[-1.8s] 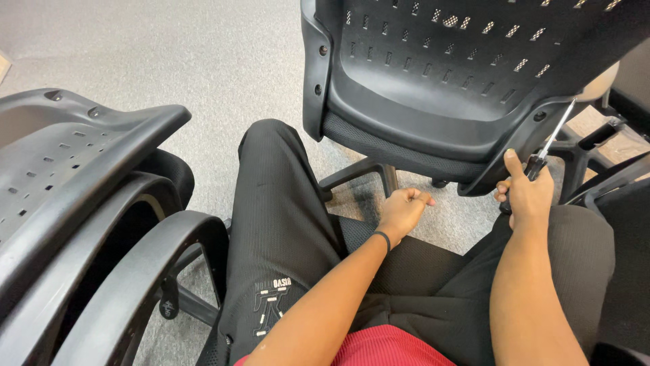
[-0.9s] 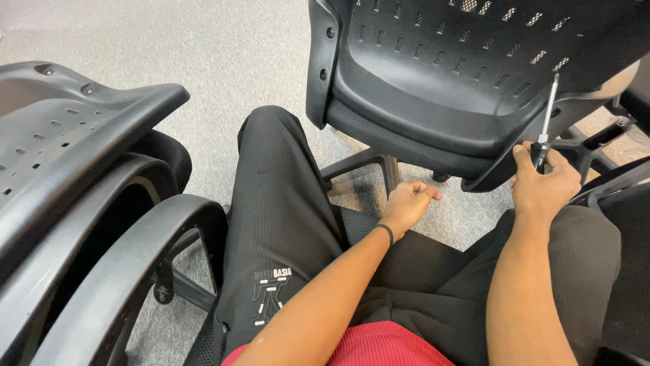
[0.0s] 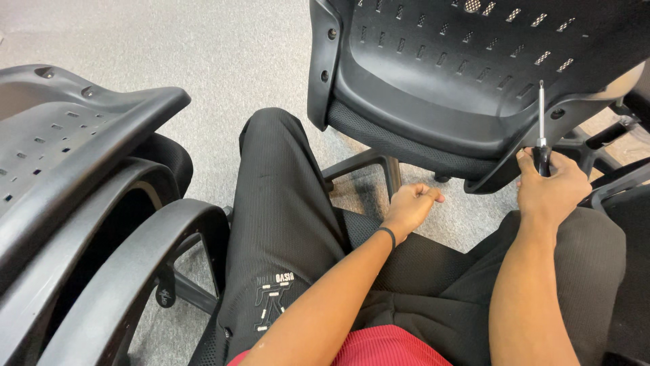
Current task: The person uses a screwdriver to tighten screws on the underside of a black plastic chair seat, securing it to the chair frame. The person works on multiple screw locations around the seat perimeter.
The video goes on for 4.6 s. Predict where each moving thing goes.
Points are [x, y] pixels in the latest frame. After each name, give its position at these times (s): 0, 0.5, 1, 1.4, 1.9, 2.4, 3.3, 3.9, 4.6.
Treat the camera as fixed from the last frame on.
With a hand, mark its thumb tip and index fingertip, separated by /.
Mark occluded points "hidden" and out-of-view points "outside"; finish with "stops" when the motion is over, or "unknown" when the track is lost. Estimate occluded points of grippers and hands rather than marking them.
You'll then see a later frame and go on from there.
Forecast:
black-handled screwdriver: [541, 144] [542, 145] [538, 147] [513, 171] [480, 212] [479, 207] [518, 193] [497, 196] [493, 201]
black office chair with perforated plastic back: [431, 84] [431, 84] [431, 84] [431, 84] [424, 89] [428, 91] [416, 84] [415, 87] [409, 92]
left hand: [437, 192]/[441, 203] [437, 193]/[442, 204] [435, 193]/[440, 202] [430, 176]/[433, 186] [493, 157]/[478, 169] [493, 154]/[477, 168] [482, 161]/[467, 160] [476, 172]/[464, 177] [506, 177]/[497, 180]
right hand: [523, 155]/[531, 152] [526, 149]/[538, 157] [521, 152]/[529, 160] [498, 187]/[502, 188] [469, 215]/[471, 223] [471, 212]/[480, 207] [512, 200]/[525, 195] [514, 190]/[526, 201] [471, 238]/[515, 230]

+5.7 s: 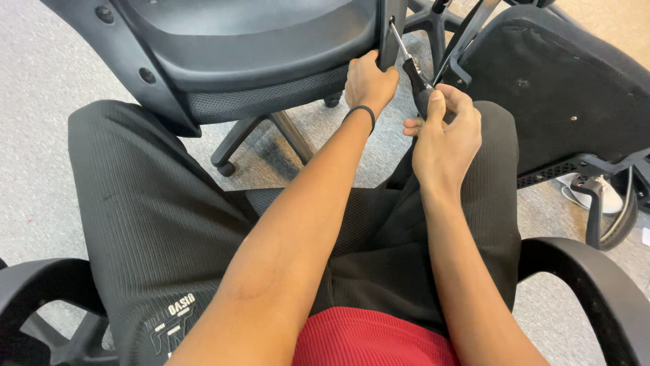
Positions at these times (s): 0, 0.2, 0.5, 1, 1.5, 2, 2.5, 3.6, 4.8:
black-handled screwdriver: [411, 67] [418, 65] [420, 63] [427, 63] [434, 62] [427, 60] [432, 69] [427, 58] [417, 63]
black office chair with perforated plastic back: [249, 22] [249, 20] [252, 20] [252, 10] [249, 15] [259, 12] [275, 15] [252, 5] [250, 9]
left hand: [394, 70]/[383, 56] [395, 70]/[376, 52] [391, 78]/[381, 56] [391, 78]/[376, 52] [387, 81]/[375, 55] [390, 78]/[381, 55] [386, 85]/[379, 61] [383, 81]/[374, 56] [385, 62]/[371, 70]
right hand: [436, 93]/[438, 91] [427, 98]/[448, 80] [452, 81]/[447, 84] [441, 79]/[473, 79] [475, 65]/[464, 86] [429, 94]/[455, 76] [443, 90]/[450, 95] [440, 74]/[467, 70] [441, 64]/[425, 92]

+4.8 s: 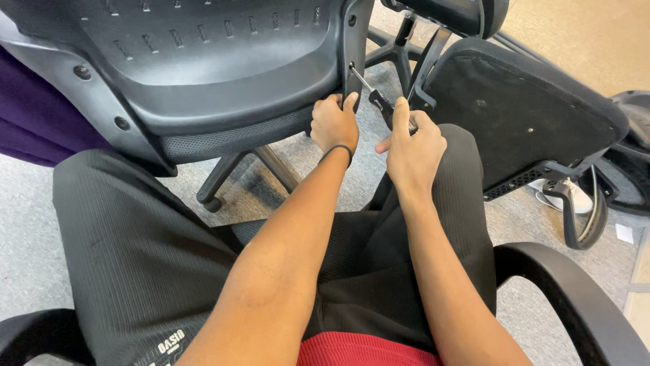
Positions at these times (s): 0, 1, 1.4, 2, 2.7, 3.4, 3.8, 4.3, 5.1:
black office chair with perforated plastic back: [225, 63] [225, 63] [228, 60] [228, 59] [217, 62] [220, 59] [210, 61] [214, 69] [218, 68]
left hand: [355, 96]/[344, 104] [351, 102]/[340, 101] [349, 102]/[339, 102] [351, 102]/[340, 102] [347, 98]/[339, 100] [350, 94]/[341, 96] [352, 84]/[339, 78] [356, 81]/[341, 90] [352, 92]/[335, 92]
right hand: [398, 100]/[389, 124] [420, 110]/[408, 126] [392, 116]/[402, 118] [382, 122]/[401, 116] [376, 114]/[370, 125] [369, 121]/[393, 112] [375, 126]/[389, 103] [396, 110]/[393, 125] [383, 114]/[404, 100]

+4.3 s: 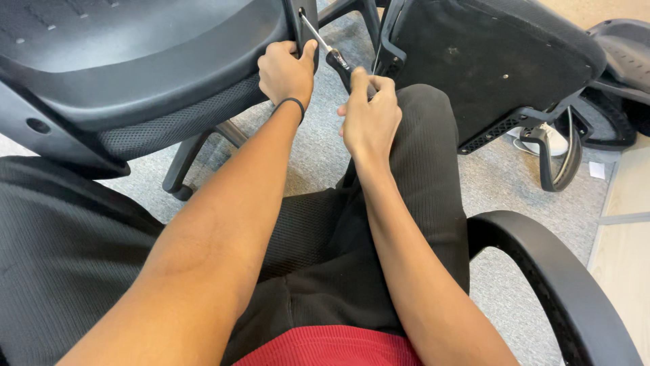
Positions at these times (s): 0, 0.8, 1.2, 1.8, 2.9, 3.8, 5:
black-handled screwdriver: [336, 60] [329, 62] [346, 76] [419, 82] [414, 71] [416, 81] [375, 117]
black office chair with perforated plastic back: [142, 36] [148, 35] [151, 38] [231, 53] [292, 75] [218, 57] [229, 64]
left hand: [315, 42]/[300, 54] [312, 55]/[294, 57] [311, 74]/[304, 68] [360, 131]/[359, 83] [365, 80]/[368, 88] [359, 80]/[348, 74] [365, 76]/[358, 101]
right hand: [358, 73]/[358, 91] [342, 79]/[366, 61] [371, 85]/[377, 80] [456, 40]/[481, 26] [377, 40]/[390, 45] [462, 15]/[457, 54] [367, 154]/[381, 143]

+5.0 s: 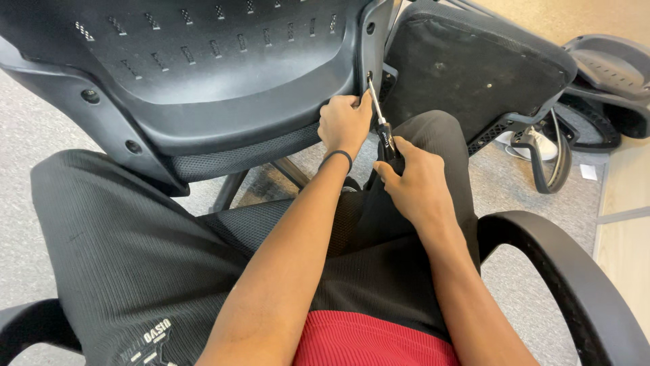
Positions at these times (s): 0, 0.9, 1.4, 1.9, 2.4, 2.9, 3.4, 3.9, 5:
black-handled screwdriver: [385, 132] [386, 136] [388, 136] [408, 127] [409, 122] [406, 125] [421, 128] [409, 134] [409, 127]
black office chair with perforated plastic back: [242, 81] [240, 80] [247, 79] [246, 77] [240, 72] [235, 73] [237, 75] [242, 75] [235, 69]
left hand: [372, 92]/[365, 116] [374, 94]/[364, 118] [377, 99]/[363, 122] [378, 99]/[364, 117] [376, 103]/[360, 111] [371, 103]/[356, 114] stops
right hand: [378, 167]/[390, 156] [382, 164]/[394, 142] [383, 175]/[402, 144] [444, 128]/[425, 136] [418, 137]/[419, 122] [414, 151]/[437, 139] [447, 142]/[453, 152] [434, 141]/[423, 175] [413, 155]/[436, 135]

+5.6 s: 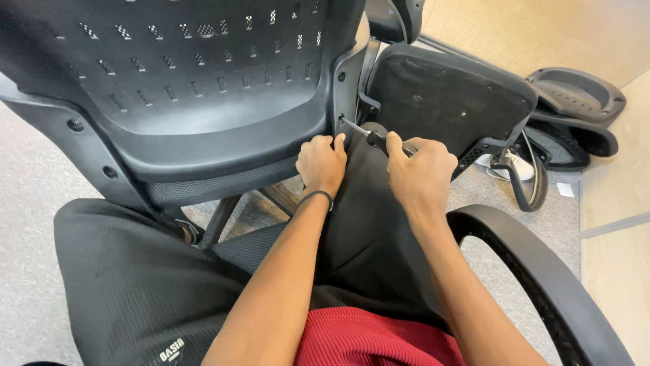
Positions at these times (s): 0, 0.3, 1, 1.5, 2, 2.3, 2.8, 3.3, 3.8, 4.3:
black-handled screwdriver: [377, 140] [382, 141] [373, 149] [361, 154] [361, 149] [357, 142] [368, 142] stops
right hand: [393, 136]/[394, 164] [400, 132]/[400, 156] [389, 175]/[411, 155] [385, 157]/[374, 185] [370, 172]/[380, 157] [374, 146]/[368, 179] [375, 161]/[387, 147] [395, 145]/[390, 162] [383, 151]/[387, 162] [383, 142]/[382, 147]

